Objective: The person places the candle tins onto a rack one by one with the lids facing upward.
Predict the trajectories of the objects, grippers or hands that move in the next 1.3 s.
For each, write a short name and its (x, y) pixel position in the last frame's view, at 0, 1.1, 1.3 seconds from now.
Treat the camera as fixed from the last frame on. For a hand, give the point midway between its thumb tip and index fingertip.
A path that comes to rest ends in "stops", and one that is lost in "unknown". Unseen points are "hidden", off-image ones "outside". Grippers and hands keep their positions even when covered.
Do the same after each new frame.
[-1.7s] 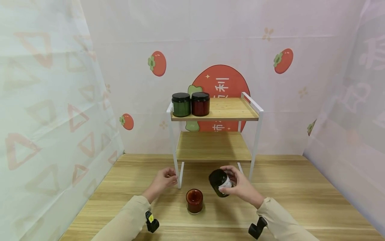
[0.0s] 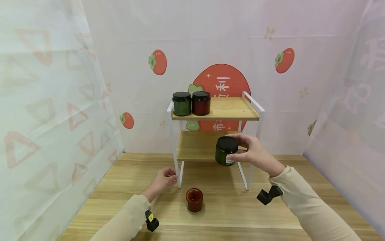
dark green candle jar with black lid and white label: (227, 151) (229, 104) (229, 100)
right hand: (227, 149) (230, 100) (229, 95)

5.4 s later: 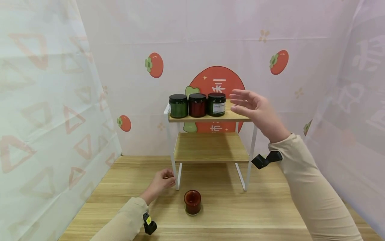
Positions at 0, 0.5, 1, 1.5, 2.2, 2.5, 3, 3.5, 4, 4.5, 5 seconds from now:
right hand: (232, 100) (224, 120) (212, 141) (206, 162) (196, 187) (196, 192) (195, 197) (195, 202) (193, 204) stops

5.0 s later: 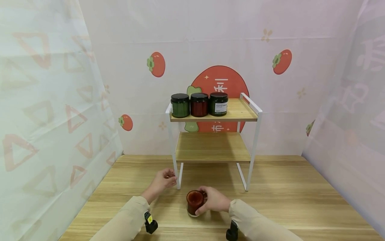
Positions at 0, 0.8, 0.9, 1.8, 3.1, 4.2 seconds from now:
amber candle jar with silver lid: (196, 203) (207, 184) (211, 183) (214, 182) (232, 129) (242, 92)
right hand: (195, 205) (206, 184) (208, 183) (213, 181) (232, 125) (242, 87)

